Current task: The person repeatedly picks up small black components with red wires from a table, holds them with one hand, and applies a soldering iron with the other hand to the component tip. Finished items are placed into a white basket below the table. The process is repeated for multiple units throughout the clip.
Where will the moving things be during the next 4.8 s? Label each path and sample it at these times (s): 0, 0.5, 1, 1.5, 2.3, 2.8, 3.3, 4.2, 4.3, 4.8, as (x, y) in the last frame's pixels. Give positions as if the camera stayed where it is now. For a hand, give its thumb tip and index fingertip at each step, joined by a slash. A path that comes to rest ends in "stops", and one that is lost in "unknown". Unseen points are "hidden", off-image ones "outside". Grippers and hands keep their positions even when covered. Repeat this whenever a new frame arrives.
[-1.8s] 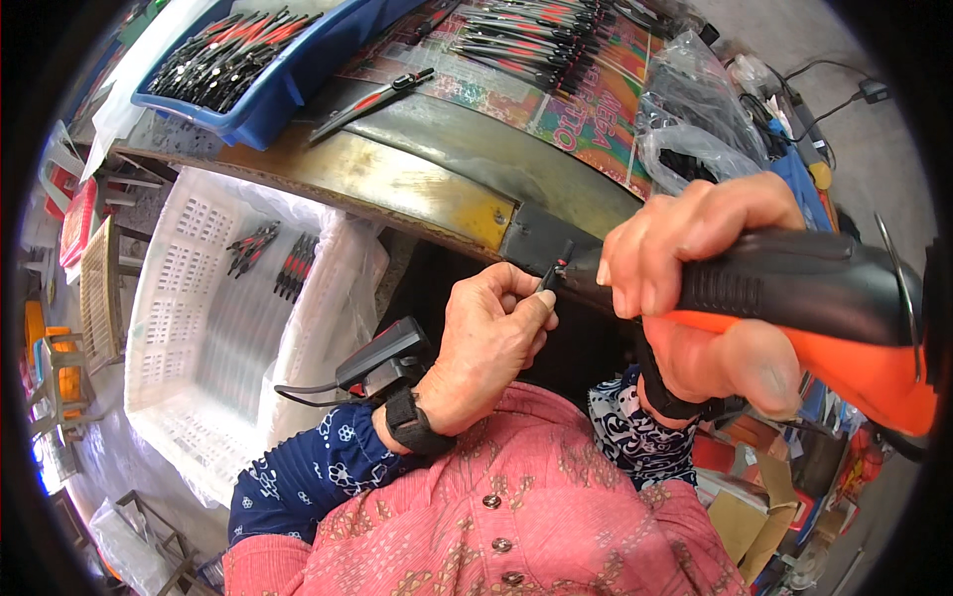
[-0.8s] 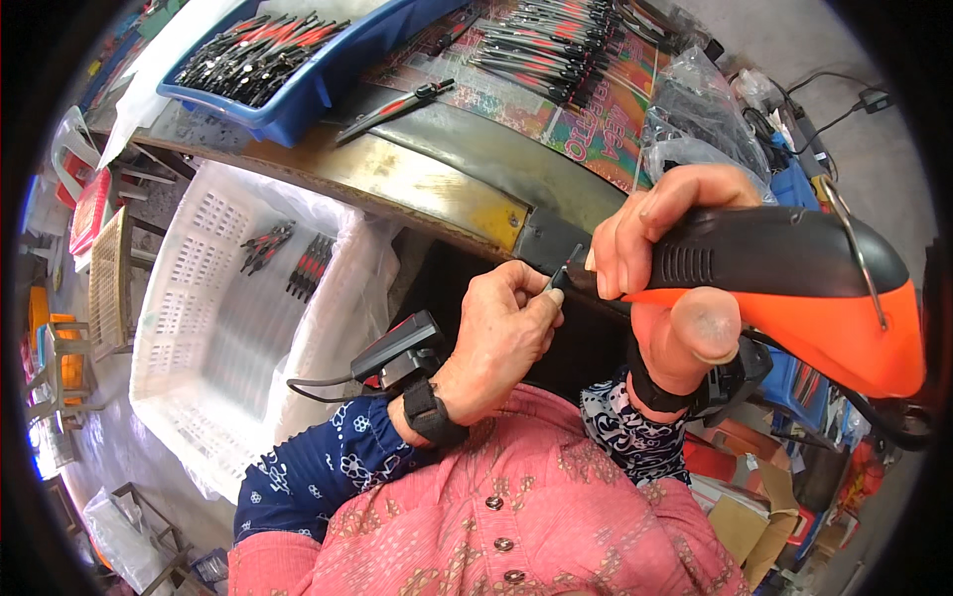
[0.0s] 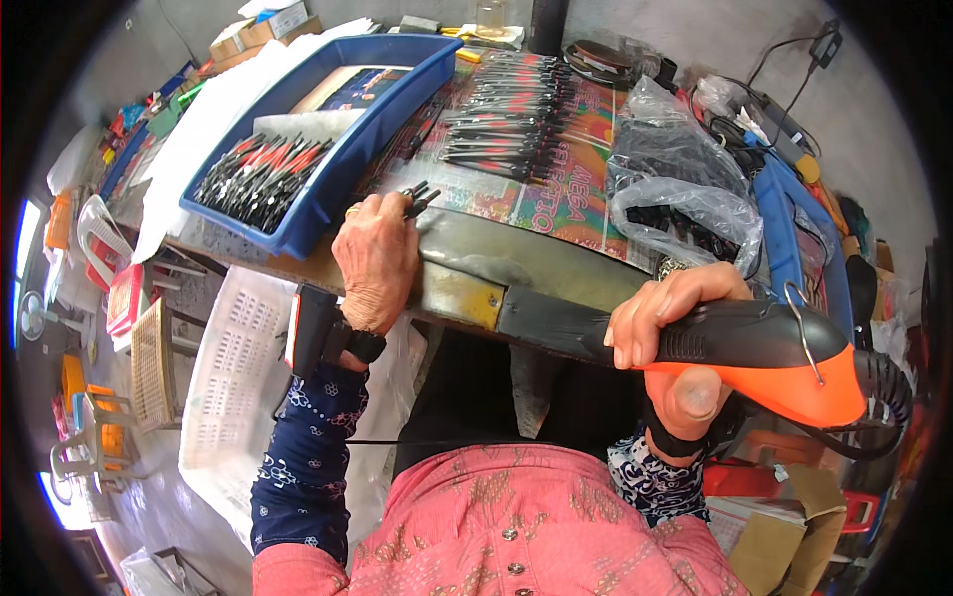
orange and black electric screwdriver: (730, 350) (739, 324) (750, 314) (747, 313) (746, 371) (719, 372) (696, 350) (681, 340) (679, 338) (673, 336)
black and red drawing compass: (387, 222) hidden hidden hidden (439, 252) stops
black and red drawing compass: hidden hidden (495, 162) (495, 162) (518, 327) (535, 359) stops
left hand: (406, 221)/(405, 205) (474, 172)/(478, 156) (508, 164)/(508, 152) (504, 153)/(503, 147) (524, 335)/(517, 327) (544, 356)/(543, 357) stops
right hand: (693, 408)/(671, 293) (710, 383)/(680, 281) (710, 355)/(687, 276) (709, 356)/(687, 275) (683, 463)/(710, 314) (733, 488)/(675, 320) (721, 466)/(654, 299) (702, 466)/(619, 308) (701, 460)/(620, 297) (683, 426)/(613, 269)

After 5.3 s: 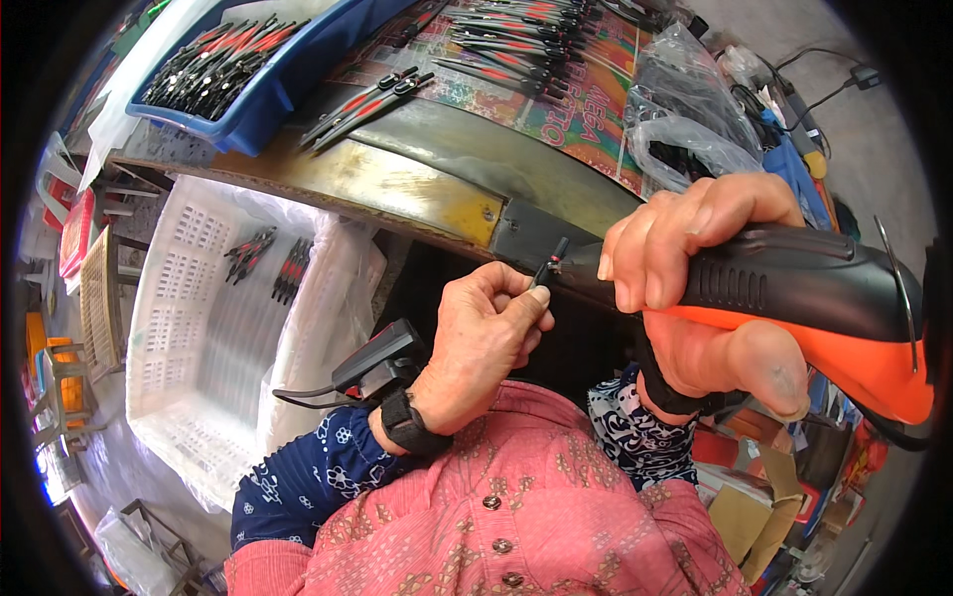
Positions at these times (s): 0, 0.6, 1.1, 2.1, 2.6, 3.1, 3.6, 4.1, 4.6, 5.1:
orange and black electric screwdriver: (771, 299) (769, 269) (755, 228) (812, 329) (821, 310) (815, 289) (816, 302) (815, 349) (797, 373) (802, 367)
black and red drawing compass: (536, 286) (535, 285) (534, 285) (442, 206) (390, 102) (389, 105) stops
black and red drawing compass: hidden hidden hidden hidden (499, 80) (504, 80) (520, 67) (536, 260) (516, 325) (526, 305)
left hand: (547, 287)/(542, 297) (544, 290)/(540, 299) (545, 287)/(538, 300) (456, 215)/(450, 185) (398, 110)/(405, 86) (505, 90)/(514, 74) (536, 82)/(545, 63) (551, 266)/(541, 247) (526, 294)/(539, 294) (539, 296)/(537, 297)
right hand: (772, 468)/(703, 222) (754, 482)/(687, 225) (746, 446)/(648, 188) (832, 447)/(763, 236) (801, 368)/(755, 231) (802, 332)/(751, 226) (799, 352)/(759, 239) (802, 460)/(796, 286) (803, 494)/(788, 303) (792, 504)/(784, 296)

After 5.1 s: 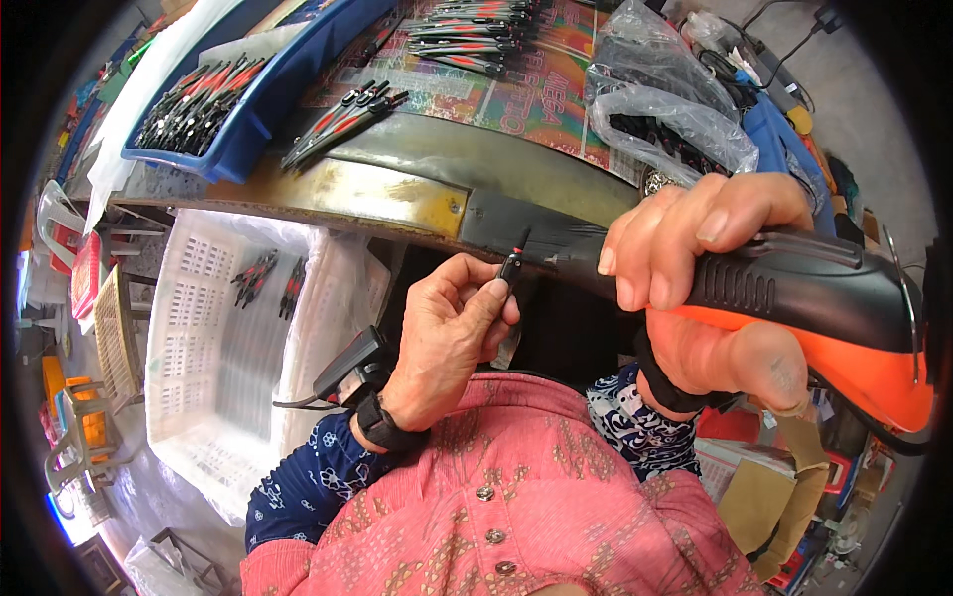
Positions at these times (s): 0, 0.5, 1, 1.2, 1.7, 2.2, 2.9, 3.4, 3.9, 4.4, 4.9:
orange and black electric screwdriver: (767, 301) (756, 267) (735, 250) (732, 246) (725, 249) (718, 252) (696, 223) (699, 217) (709, 231) (684, 219) (653, 171)
black and red drawing compass: (499, 291) (505, 273) stops
right hand: (786, 468)/(726, 223) (776, 433)/(690, 193) (772, 406)/(669, 187) (770, 414)/(669, 189) unknown

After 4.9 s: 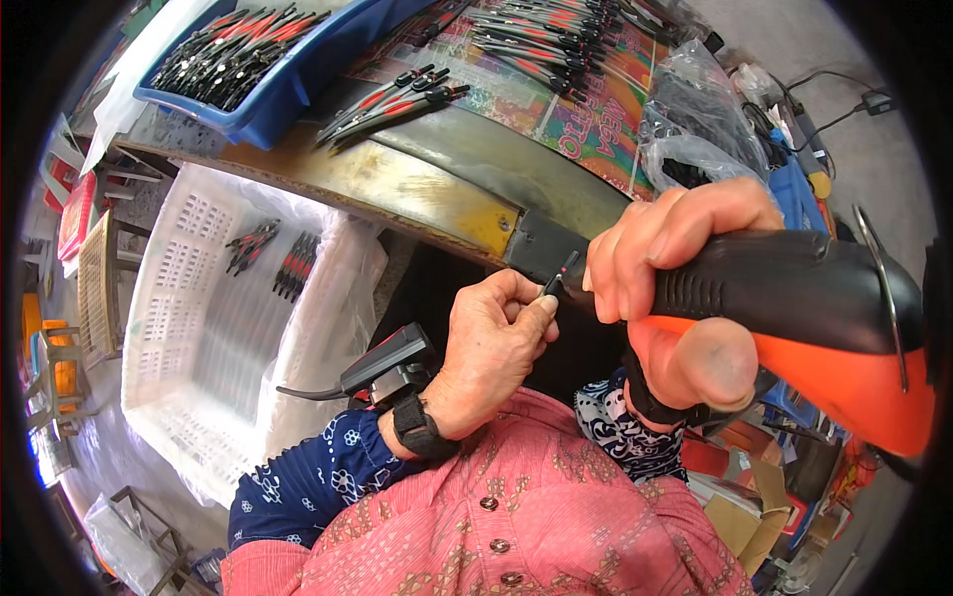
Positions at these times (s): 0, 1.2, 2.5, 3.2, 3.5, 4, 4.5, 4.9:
orange and black electric screwdriver: (768, 304) (802, 374) (802, 322) (814, 343) (819, 360) (807, 385) (790, 360) (781, 358)
black and red drawing compass: (545, 295) (463, 229) hidden hidden (416, 120) stops
black and red drawing compass: hidden hidden (532, 75) (562, 101) (568, 160) (535, 300) (540, 298) (542, 296)
left hand: (552, 296)/(549, 305) (482, 232)/(472, 211) (541, 80)/(545, 77) (576, 119)/(602, 108) (583, 181)/(589, 151) (548, 298)/(545, 297) stops
right hand: (750, 453)/(677, 224) (788, 456)/(779, 290) (771, 365)/(748, 266) (795, 388)/(767, 281) (801, 419)/(780, 295) (779, 495)/(773, 308) (768, 484)/(745, 285) (751, 483)/(724, 282)

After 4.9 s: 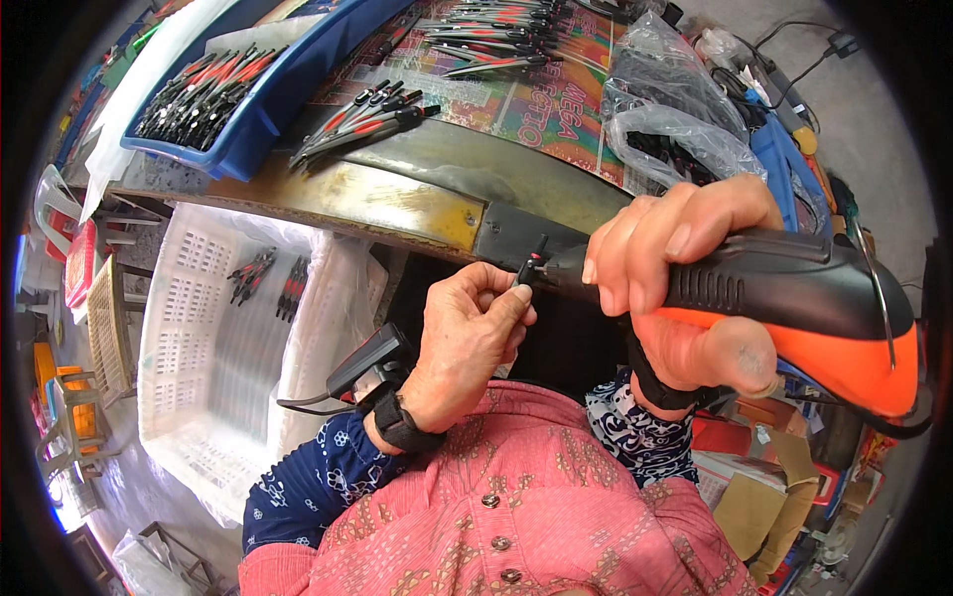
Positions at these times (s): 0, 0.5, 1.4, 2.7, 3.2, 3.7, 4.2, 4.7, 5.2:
orange and black electric screwdriver: (755, 298) (747, 275) (755, 302) (735, 226) (749, 258) (798, 330) (808, 308) (797, 282) (794, 284)
black and red drawing compass: (520, 286) (522, 284) (520, 285) (519, 284) (518, 285) (440, 229) (387, 128) stops
left hand: (528, 286)/(525, 293) (531, 286)/(529, 292) (533, 286)/(527, 295) (529, 287)/(528, 295) (529, 285)/(527, 295) (456, 230)/(449, 202) (407, 134)/(406, 130) (508, 74)/(502, 62) (507, 73)/(502, 57)
right hand: (743, 452)/(674, 226) (696, 400)/(636, 204) (757, 468)/(664, 202) (712, 387)/(630, 185) (640, 318)/(601, 186) (804, 408)/(722, 226) (776, 360)/(738, 232) (767, 321)/(731, 224) (758, 314)/(731, 229)

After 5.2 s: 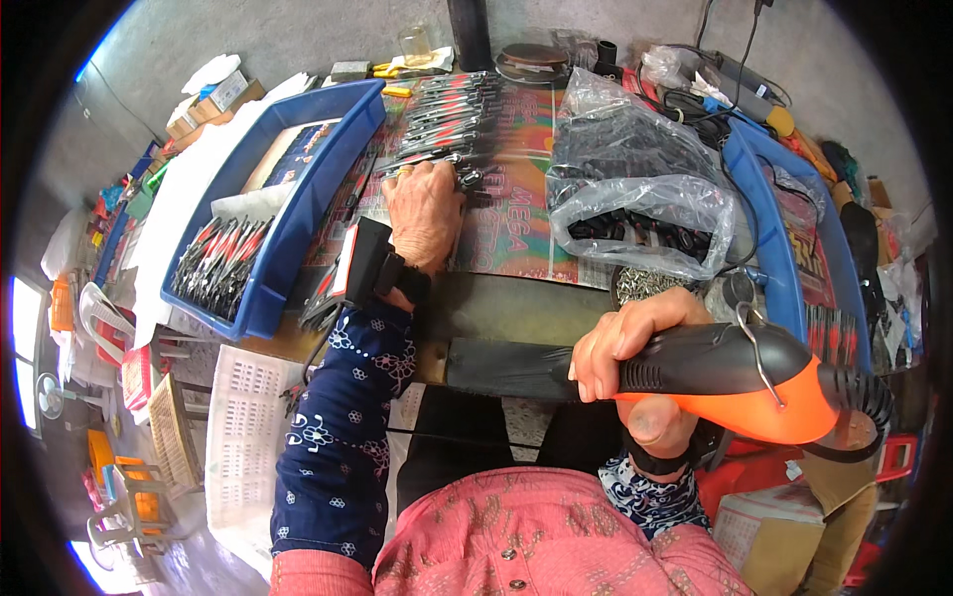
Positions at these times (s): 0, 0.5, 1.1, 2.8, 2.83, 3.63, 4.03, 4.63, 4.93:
orange and black electric screwdriver: (700, 377) (686, 433) (628, 478) (565, 443) (566, 443) (517, 456) (496, 441) (517, 386) (520, 385)
black and red drawing compass: (442, 182) (480, 326) (489, 408) (498, 400) (498, 400) (495, 400) (493, 400) (489, 406) (489, 407)
left hand: (459, 194)/(449, 181) (495, 333)/(488, 322) (496, 414)/(500, 406) (502, 397)/(505, 408) (502, 397)/(506, 408) (498, 397)/(502, 408) stops
right hand: (626, 436)/(631, 333) (616, 504)/(631, 363) (557, 546)/(582, 400) (477, 509)/(509, 373) (476, 507)/(511, 370) (481, 558)/(485, 352) (459, 527)/(471, 349) (394, 446)/(455, 348) (387, 441)/(450, 348)

